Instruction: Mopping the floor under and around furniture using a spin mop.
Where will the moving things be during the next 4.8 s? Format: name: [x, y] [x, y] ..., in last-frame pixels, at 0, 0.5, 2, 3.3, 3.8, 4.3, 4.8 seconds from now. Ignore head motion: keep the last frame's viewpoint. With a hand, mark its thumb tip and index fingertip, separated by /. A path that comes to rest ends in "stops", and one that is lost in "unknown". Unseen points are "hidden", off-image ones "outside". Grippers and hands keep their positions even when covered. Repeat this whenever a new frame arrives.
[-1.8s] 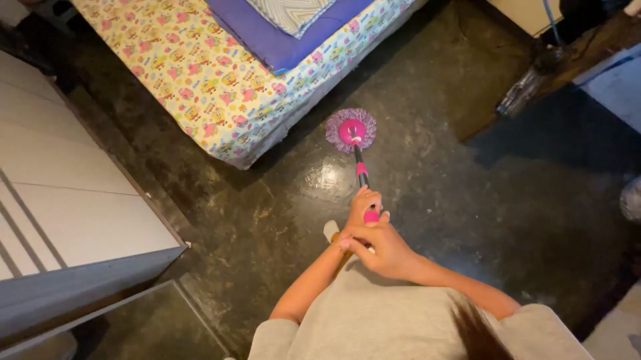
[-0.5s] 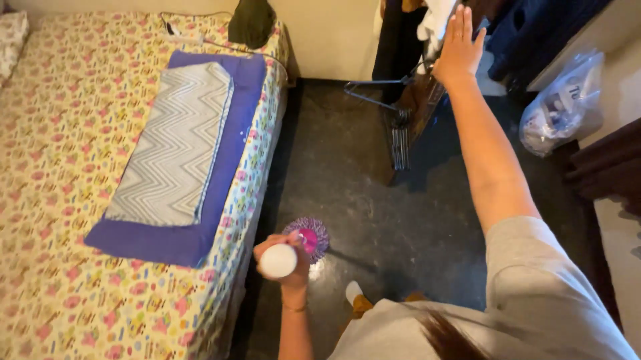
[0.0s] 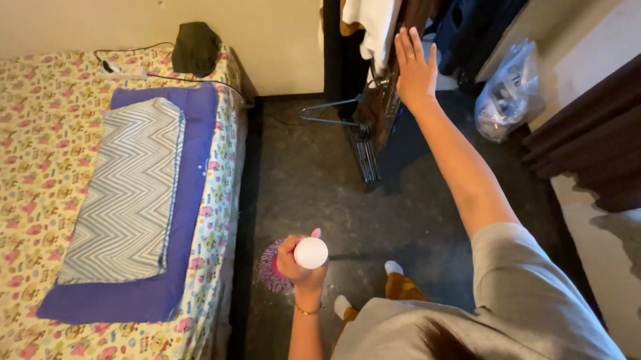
pink spin mop: [286, 261] [332, 243] outside [254, 335] [244, 273] [255, 322] [278, 325]
brown wooden door: [391, 95] [446, 87] [420, 113] stops
left hand: [321, 232]/[301, 243] [376, 211]/[359, 221] outside outside [315, 323]/[313, 324] outside outside
right hand: [401, 74]/[396, 34] [450, 66]/[456, 24] outside outside outside outside outside

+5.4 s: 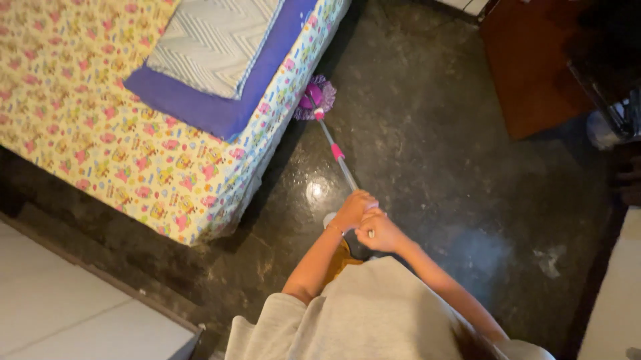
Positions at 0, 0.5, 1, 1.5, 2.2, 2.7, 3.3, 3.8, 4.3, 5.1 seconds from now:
pink spin mop: [322, 120] [332, 125] [364, 158] [345, 110] [339, 91] [354, 88] [341, 46] [338, 63] [349, 96] [352, 24]
left hand: [382, 214]/[373, 213] [397, 210]/[383, 210] [446, 266]/[420, 263] [389, 204]/[378, 207] [383, 166]/[369, 167] [393, 176]/[377, 185] [353, 135]/[353, 129] [333, 138]/[351, 141] [379, 201]/[381, 187] [373, 109]/[363, 110]
right hand: [355, 233]/[367, 239] [370, 231]/[383, 239] [407, 288]/[431, 300] [355, 224]/[370, 233] [348, 161]/[357, 179] [352, 196]/[365, 205] [331, 124]/[339, 130] [330, 131]/[337, 137] [346, 189]/[357, 198] [335, 102]/[345, 109]

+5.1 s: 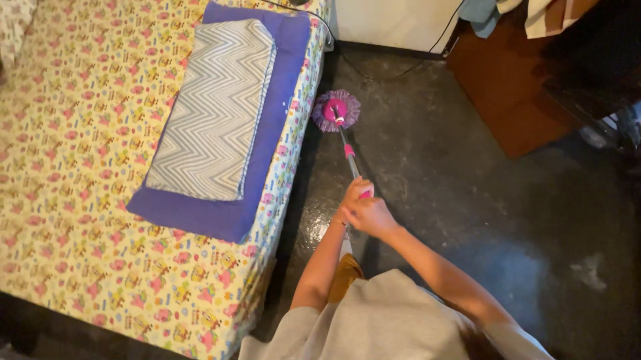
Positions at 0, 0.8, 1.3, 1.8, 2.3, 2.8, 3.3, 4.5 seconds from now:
pink spin mop: [342, 128] [354, 155] [367, 160] [355, 110] [355, 115] [372, 133] [366, 92] [401, 101]
left hand: [380, 198]/[370, 198] [370, 225]/[392, 204] [374, 248]/[383, 223] [384, 190]/[376, 184] [369, 180]/[385, 181] [419, 211]/[411, 208] [403, 162]/[395, 162] [456, 158]/[446, 163]
right hand: [344, 208]/[355, 212] [352, 224]/[364, 224] [355, 242]/[368, 248] [346, 191]/[357, 197] [359, 181]/[369, 184] [388, 225]/[401, 226] [375, 173]/[387, 173] [434, 171]/[445, 173]

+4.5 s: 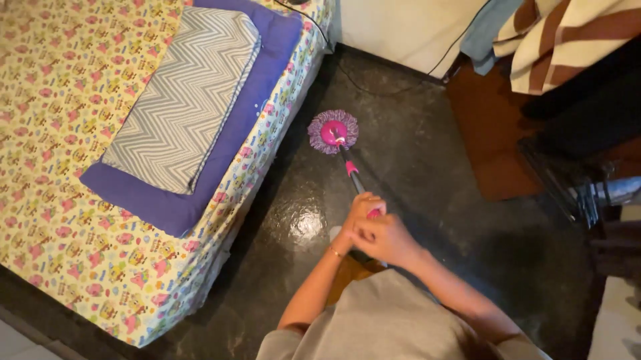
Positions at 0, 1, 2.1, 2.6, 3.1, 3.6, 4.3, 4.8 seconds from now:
pink spin mop: [343, 149] [325, 81] [355, 98] [354, 43] [358, 64] [371, 107] [361, 46] [361, 41]
left hand: [390, 216]/[382, 217] [330, 140]/[346, 144] [395, 187]/[383, 183] [395, 112]/[387, 110] [402, 143]/[401, 139] [402, 197]/[398, 192] [377, 133]/[375, 128] [396, 101]/[388, 114]
right hand: [351, 233]/[361, 238] [322, 142]/[333, 144] [356, 190]/[367, 192] [361, 103]/[371, 106] [368, 110]/[382, 112] [372, 192]/[384, 197] [350, 121]/[360, 126] [364, 106]/[373, 111]

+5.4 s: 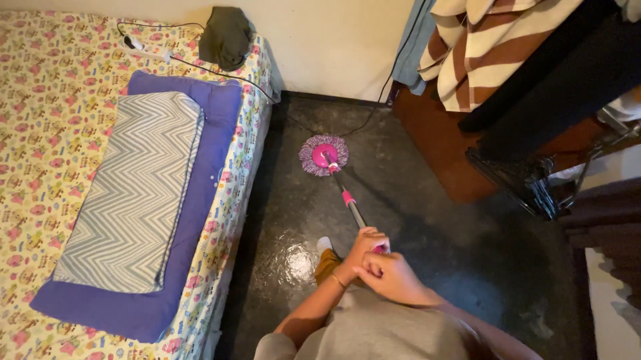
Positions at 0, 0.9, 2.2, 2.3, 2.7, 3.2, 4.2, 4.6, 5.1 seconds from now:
pink spin mop: [335, 174] [315, 109] [350, 144] [347, 135] [337, 102] [339, 119] [361, 135] [358, 113] [365, 156]
left hand: [389, 254]/[382, 254] [351, 174]/[342, 177] [406, 231]/[396, 233] [398, 220]/[389, 222] [372, 183]/[363, 183] [378, 173]/[375, 178] [390, 232]/[377, 228] [362, 168]/[375, 171] [389, 226]/[400, 213]
right hand: [356, 269]/[374, 275] [319, 178]/[329, 181] [372, 244]/[382, 248] [364, 231]/[376, 235] [340, 185]/[350, 188] [349, 170]/[359, 171] [355, 235]/[365, 241] [346, 175]/[354, 179] [365, 219]/[378, 222]

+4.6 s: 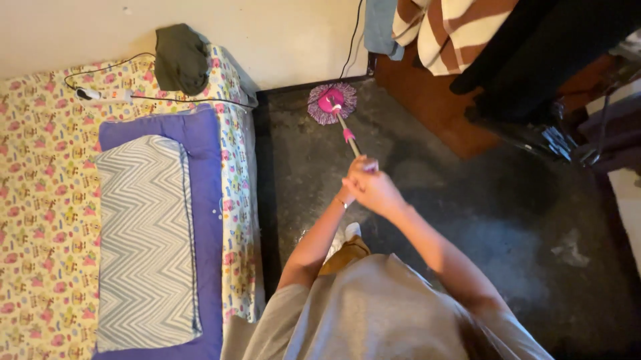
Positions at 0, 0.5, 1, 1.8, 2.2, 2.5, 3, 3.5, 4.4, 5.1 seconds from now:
pink spin mop: [340, 115] [360, 163] [379, 166] [380, 133] [409, 182] [425, 192] [407, 136] [395, 139] [400, 173] [400, 134]
left hand: [359, 170]/[374, 168] [403, 225]/[411, 206] [436, 265]/[420, 257] [435, 201]/[421, 192] [480, 264]/[458, 252] [492, 288]/[476, 284] [441, 229]/[433, 223] [422, 214]/[427, 208] [466, 272]/[457, 266] [462, 204]/[447, 205]
right hand: [345, 187]/[355, 190] [378, 237]/[392, 238] [399, 281]/[411, 287] [403, 189]/[416, 192] [444, 258]/[457, 260] [463, 307]/[489, 325] [415, 237]/[427, 244] [392, 222]/[405, 227] [449, 295]/[460, 303] [439, 222]/[451, 225]

